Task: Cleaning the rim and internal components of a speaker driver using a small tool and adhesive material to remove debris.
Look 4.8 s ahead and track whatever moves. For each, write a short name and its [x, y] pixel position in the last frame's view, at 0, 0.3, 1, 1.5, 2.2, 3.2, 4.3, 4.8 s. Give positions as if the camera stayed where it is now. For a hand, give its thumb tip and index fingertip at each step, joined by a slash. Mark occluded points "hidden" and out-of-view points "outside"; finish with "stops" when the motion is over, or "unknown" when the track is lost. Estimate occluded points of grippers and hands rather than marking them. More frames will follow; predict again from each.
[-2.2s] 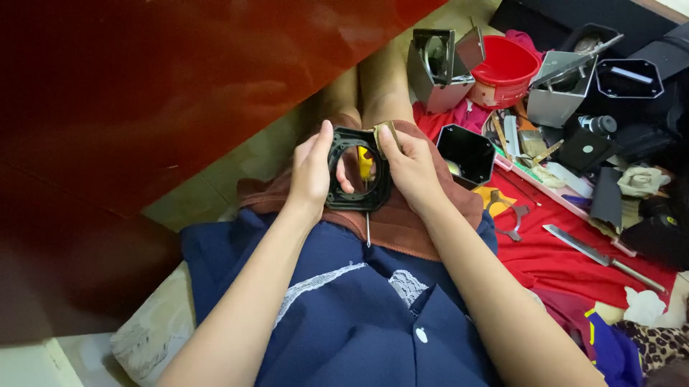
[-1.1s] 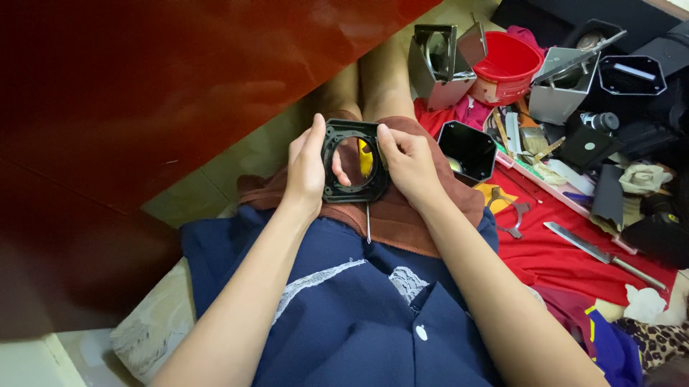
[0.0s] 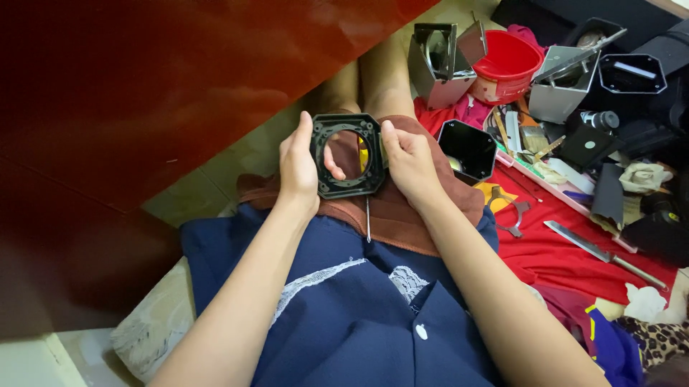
black octagonal speaker frame: [347, 156] [354, 160] [353, 164] [357, 168] [354, 171] [359, 166] [382, 152] [352, 182]
folded piece of tan adhesive tape: [383, 145] [385, 147] [380, 152] [373, 151] [362, 149] [389, 141] hidden hidden
left hand: [302, 113]/[327, 143] [315, 114]/[335, 148] [317, 117]/[336, 149] [326, 116]/[346, 156] [332, 115]/[359, 159] [322, 110]/[348, 166] [378, 136]/[382, 143] [322, 111]/[373, 162]
right hand: [386, 126]/[377, 156] [389, 124]/[382, 158] [380, 129]/[377, 165] [386, 126]/[372, 107] [365, 129]/[349, 120] [396, 118]/[374, 123] [419, 101]/[401, 101] [347, 126]/[352, 125]

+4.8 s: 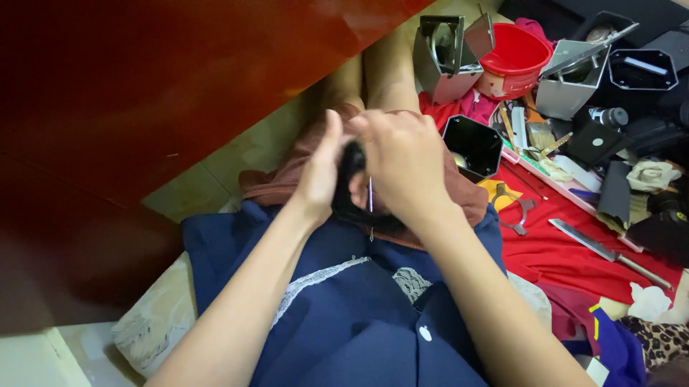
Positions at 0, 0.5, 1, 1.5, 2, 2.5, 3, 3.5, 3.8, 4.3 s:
folded piece of tan adhesive tape: hidden [362, 141] [377, 140] [375, 142] [367, 149] [366, 150] [371, 148] stops
left hand: [326, 107]/[377, 160] [310, 112]/[363, 156] [335, 116]/[366, 160] [330, 116]/[363, 160] [328, 123]/[361, 163] [328, 123]/[359, 166] [333, 121]/[360, 163] stops
right hand: [351, 123]/[356, 122] [355, 118]/[372, 142] [386, 117]/[373, 134] [384, 122]/[367, 111] [375, 127]/[359, 121] [371, 131]/[356, 126] [377, 127]/[362, 124] [381, 123]/[363, 124] stops

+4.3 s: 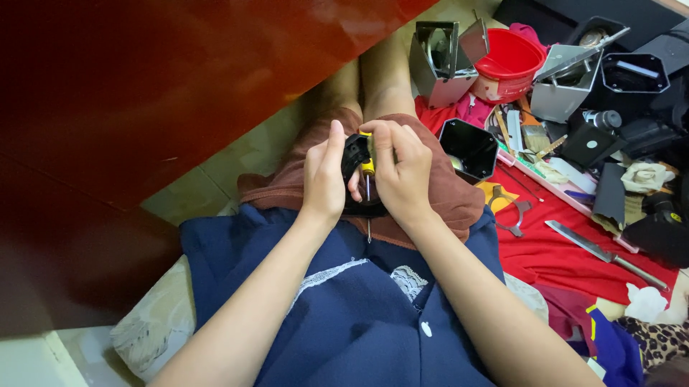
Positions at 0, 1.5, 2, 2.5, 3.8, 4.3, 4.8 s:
black octagonal speaker frame: [355, 173] [401, 153] [357, 146] [350, 154] [371, 163] [374, 161] [375, 160]
left hand: [333, 123]/[361, 162] [407, 187]/[403, 183] [343, 120]/[362, 143] [325, 110]/[357, 142] [387, 147]/[369, 187] [391, 148]/[371, 183] [391, 147]/[374, 181]
right hand: [379, 126]/[362, 129] [456, 132]/[433, 140] [403, 123]/[388, 128] [397, 126]/[387, 119] [391, 125]/[374, 116] [396, 122]/[377, 115] [400, 121]/[378, 113]

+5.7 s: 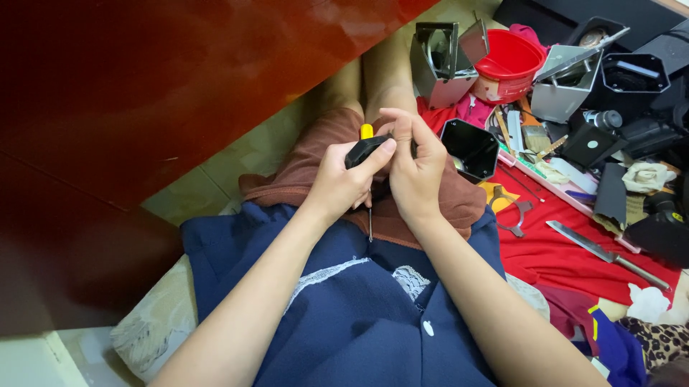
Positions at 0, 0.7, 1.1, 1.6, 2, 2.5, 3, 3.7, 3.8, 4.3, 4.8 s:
black octagonal speaker frame: [375, 158] [369, 161] [361, 173] [361, 174] [361, 174] stops
left hand: [392, 145]/[373, 179] [387, 147]/[370, 181] [382, 144]/[374, 192] [376, 132]/[374, 185] [380, 128]/[375, 183] [378, 129]/[373, 189] [375, 131]/[372, 191] [371, 134]/[373, 184] [372, 135]/[374, 184] [377, 131]/[377, 180] [377, 130]/[375, 181]
right hand: [402, 118]/[378, 111] [388, 126]/[369, 118] [365, 137]/[347, 132] [370, 130]/[348, 130] [370, 129]/[348, 128] [380, 124]/[362, 120] [373, 127]/[354, 116] [373, 127]/[357, 117] stops

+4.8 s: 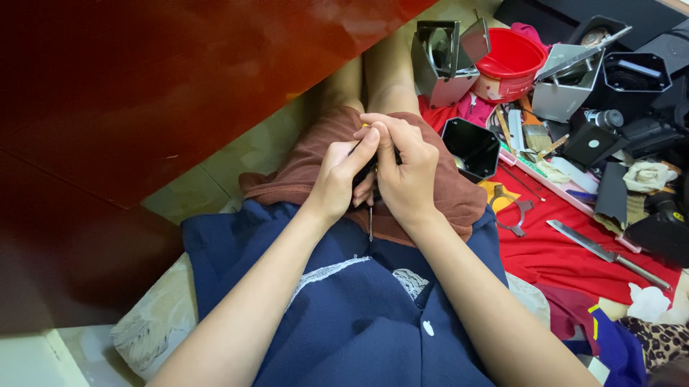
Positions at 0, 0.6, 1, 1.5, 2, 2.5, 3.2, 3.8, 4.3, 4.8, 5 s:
black octagonal speaker frame: [366, 170] [366, 169] [368, 168] [375, 166] [380, 168] [381, 166] [367, 165] stops
folded piece of tan adhesive tape: hidden hidden hidden [390, 137] [408, 132] [412, 128] [390, 140] [390, 139] [389, 139] [376, 146] [382, 144]
left hand: [377, 130]/[375, 180] [374, 127]/[372, 178] [372, 127]/[371, 176] [376, 131]/[372, 181] [382, 139]/[388, 177] [377, 135]/[389, 170] [338, 119]/[381, 159] [337, 118]/[378, 159] [341, 121]/[378, 160] [346, 126]/[374, 169] [357, 128]/[382, 174]
right hand: [379, 124]/[360, 116] [376, 124]/[365, 111] [382, 120]/[370, 106] [398, 116]/[375, 115] [424, 111]/[391, 118] [423, 110]/[392, 118] [398, 113]/[382, 104] [395, 115]/[385, 99] [394, 116]/[384, 98] [375, 132]/[370, 109] [364, 136]/[358, 115]

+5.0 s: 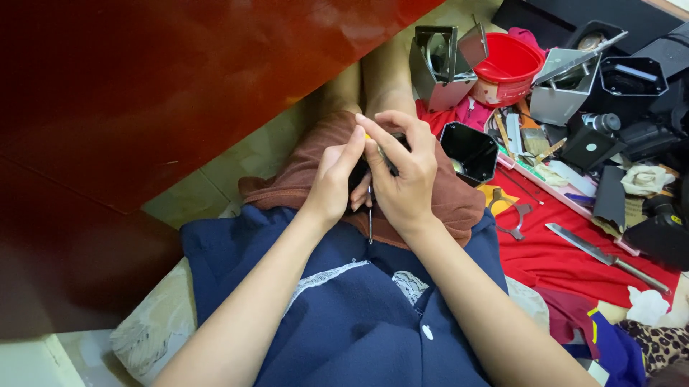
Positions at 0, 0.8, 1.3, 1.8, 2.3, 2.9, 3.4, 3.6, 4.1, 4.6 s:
black octagonal speaker frame: [366, 170] [368, 153] [365, 152] [375, 157] [369, 162] [364, 161] [355, 154] [356, 153] [361, 155] [361, 157]
folded piece of tan adhesive tape: [382, 145] [402, 138] [414, 134] [411, 143] [392, 157] [433, 148] [405, 141] [400, 142] stops
left hand: [357, 129]/[382, 175] [365, 128]/[372, 176] [335, 116]/[364, 168] [354, 123]/[373, 173] [351, 123]/[375, 176] [342, 119]/[369, 164] [320, 114]/[353, 154] [320, 113]/[353, 155] [342, 116]/[365, 159] [342, 116]/[365, 160]
right hand: [364, 138]/[358, 116] [399, 120]/[390, 102] [403, 120]/[391, 102] [396, 118]/[389, 98] [367, 135]/[362, 115] [432, 126]/[420, 109] [401, 138]/[401, 136] [404, 139]/[398, 143] [403, 138]/[400, 157] [403, 136]/[398, 152]

